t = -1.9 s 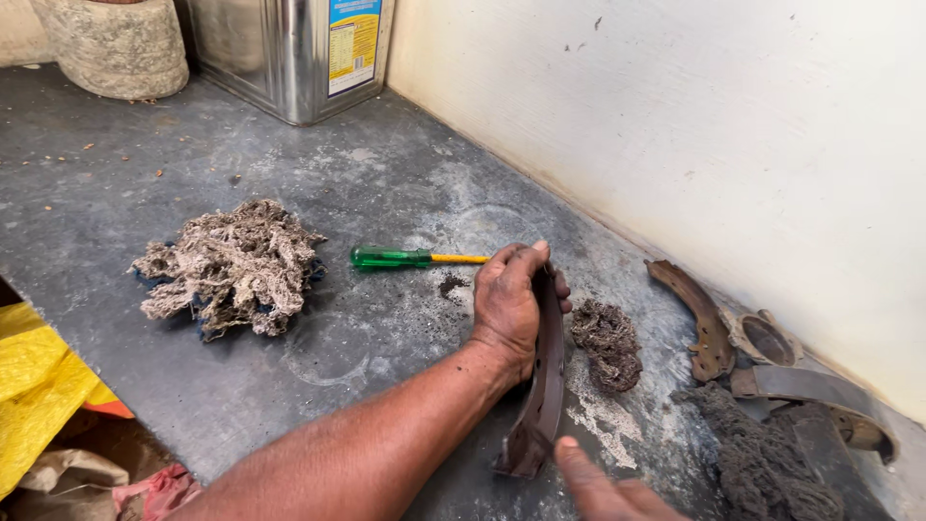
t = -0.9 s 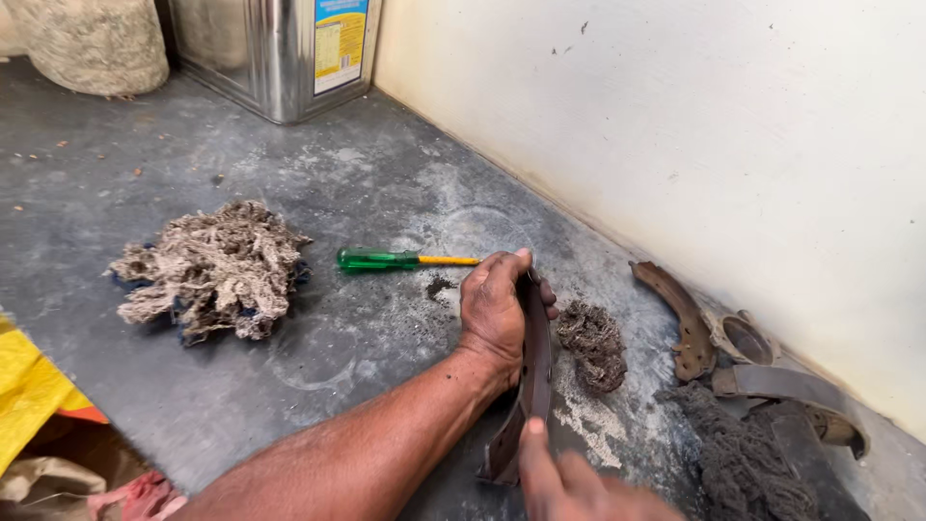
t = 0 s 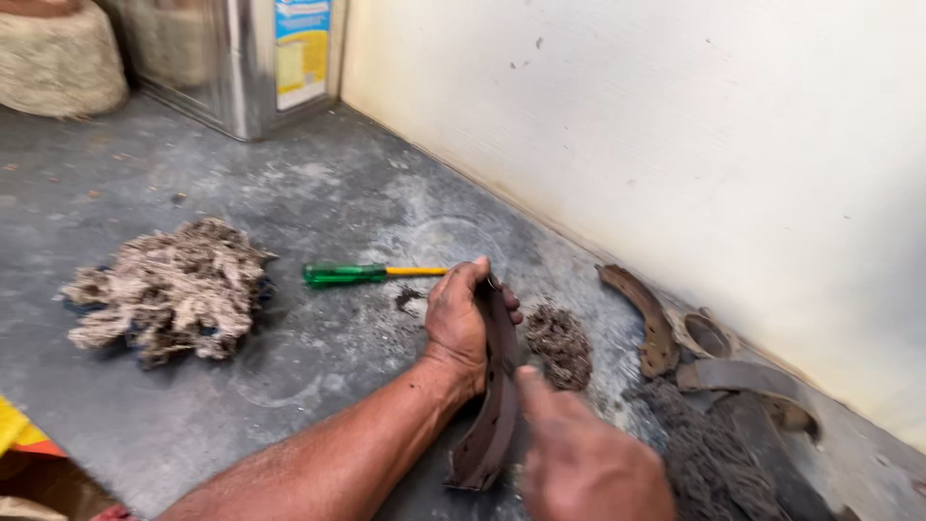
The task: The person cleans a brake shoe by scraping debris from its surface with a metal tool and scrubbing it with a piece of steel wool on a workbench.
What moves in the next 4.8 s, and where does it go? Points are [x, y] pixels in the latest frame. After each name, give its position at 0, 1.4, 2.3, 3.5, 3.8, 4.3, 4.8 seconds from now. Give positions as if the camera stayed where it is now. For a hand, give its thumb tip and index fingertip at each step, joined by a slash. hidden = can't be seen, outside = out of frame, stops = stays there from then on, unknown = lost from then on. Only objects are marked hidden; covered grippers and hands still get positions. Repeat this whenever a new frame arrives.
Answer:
dark curved brake shoe: [499, 388] [504, 381] [495, 389] [503, 399] [513, 406] [512, 409] [503, 397]
flat metal scraper blade: [512, 357] [610, 427] hidden [668, 506] stops
dark brown steel wool wad: [558, 344] [558, 344] [544, 336] [547, 315] [549, 328] [548, 323] [543, 322]
left hand: [483, 260]/[493, 276] [505, 263]/[517, 295] [515, 275]/[552, 290] [537, 287]/[552, 286] [539, 289]/[554, 288] stops
right hand: [544, 443]/[534, 370] [590, 433]/[618, 406] [545, 365]/[560, 340] [524, 372]/[526, 348] [535, 358]/[579, 300] [533, 349]/[547, 315] [542, 384]/[524, 362]

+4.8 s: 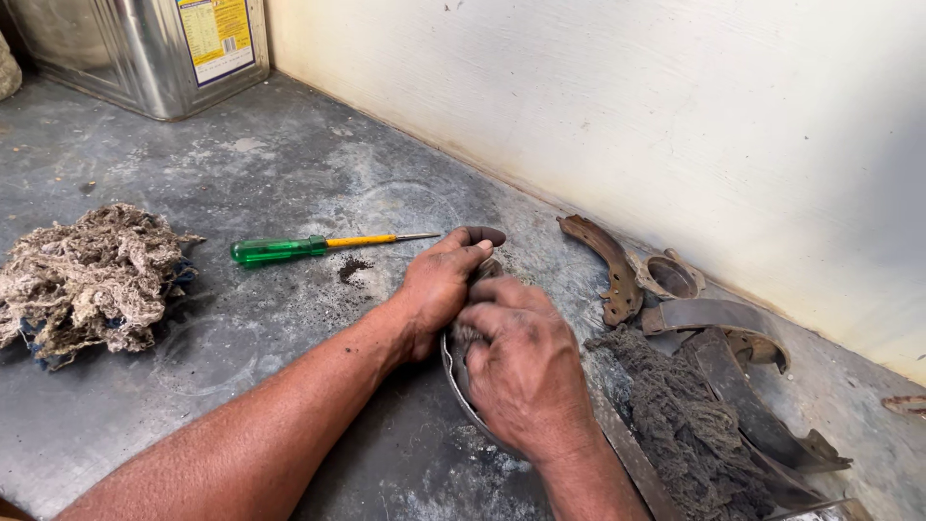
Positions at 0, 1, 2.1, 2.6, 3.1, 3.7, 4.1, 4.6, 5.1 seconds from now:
dark curved brake shoe: [454, 362] [471, 308] [446, 333] [471, 313] [479, 301] [469, 305] [460, 314] [441, 330] [423, 341]
dark brown steel wool wad: [483, 278] [454, 360] [478, 375] [505, 336] [483, 349] [469, 365] [621, 340] [605, 355] [608, 342]
left hand: [484, 250]/[503, 244] [489, 245]/[503, 243] [482, 244]/[494, 239] [474, 219]/[499, 239] [500, 242]/[507, 275] [495, 244]/[502, 278] [497, 246]/[505, 279] [482, 238]/[486, 264] [468, 246]/[486, 267]
right hand: [484, 343]/[465, 322] [469, 385]/[450, 338] [478, 399]/[466, 367] [491, 362]/[487, 323] [498, 383]/[482, 341] [497, 395]/[468, 341] [628, 372]/[630, 333] [574, 384]/[600, 347] [617, 346]/[647, 297]

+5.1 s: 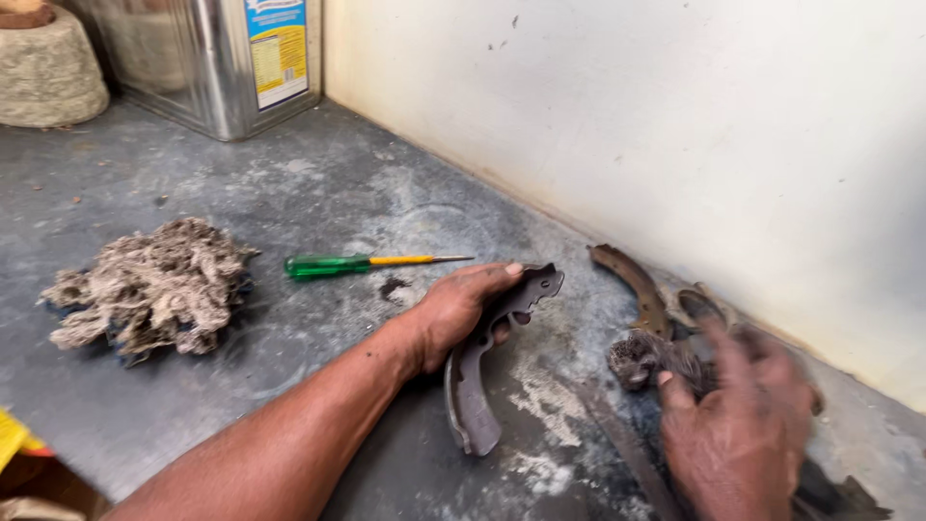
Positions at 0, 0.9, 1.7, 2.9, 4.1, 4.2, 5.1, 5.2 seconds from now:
flat metal scraper blade: [634, 452] hidden hidden [531, 420] [546, 450] [545, 452] [487, 463] [500, 448]
dark brown steel wool wad: [658, 362] [686, 386] stops
left hand: [522, 260]/[537, 281] [529, 262]/[542, 274] [533, 270]/[542, 279] [538, 258]/[553, 257] [515, 235]/[541, 268] [516, 239]/[539, 270] [508, 231]/[519, 268] [506, 230]/[518, 269]
right hand: [665, 367]/[699, 321] [575, 422]/[574, 390] [525, 471]/[516, 439] [539, 437]/[548, 404] [562, 465]/[550, 418] [560, 464]/[552, 413] [511, 461]/[501, 440] [520, 459]/[514, 434]

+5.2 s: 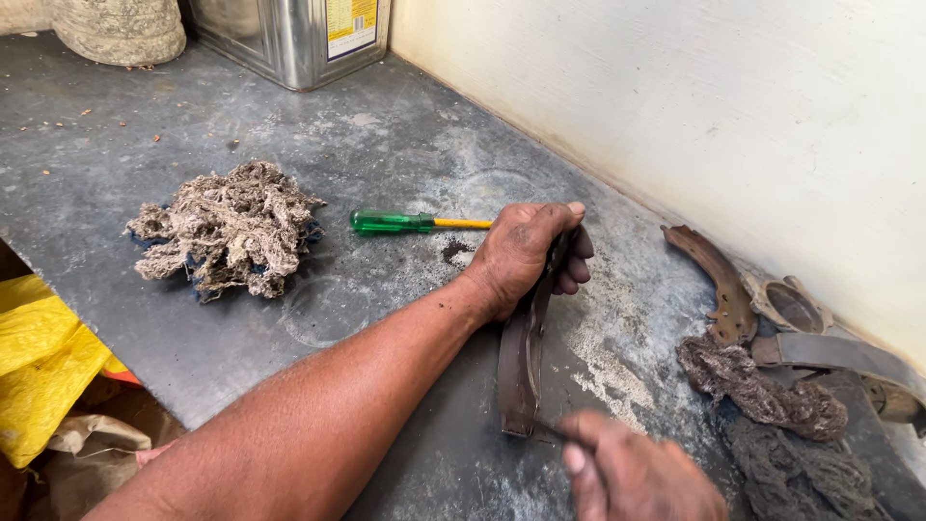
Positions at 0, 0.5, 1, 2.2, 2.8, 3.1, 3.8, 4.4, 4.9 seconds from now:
dark curved brake shoe: [524, 333] [525, 334] [530, 329] [523, 323] [519, 337] [526, 319] [524, 324] [525, 339] [538, 352]
flat metal scraper blade: [553, 433] [619, 446] [639, 462] [639, 445] [631, 455] [640, 442] [527, 433] [647, 448] [644, 459]
left hand: [577, 203]/[584, 246] [574, 211]/[582, 254] [576, 204]/[582, 247] [571, 207]/[572, 250] [571, 211]/[574, 257] [564, 195]/[574, 240] [581, 205]/[581, 251] [602, 208]/[591, 259] [628, 220]/[610, 275]
right hand: [571, 446]/[564, 419] [573, 436]/[569, 416] [562, 444]/[560, 422] [567, 429]/[563, 411] [556, 431]/[551, 418] [563, 424]/[559, 411] [553, 432]/[546, 417] [562, 418]/[559, 388] [560, 421]/[561, 401]

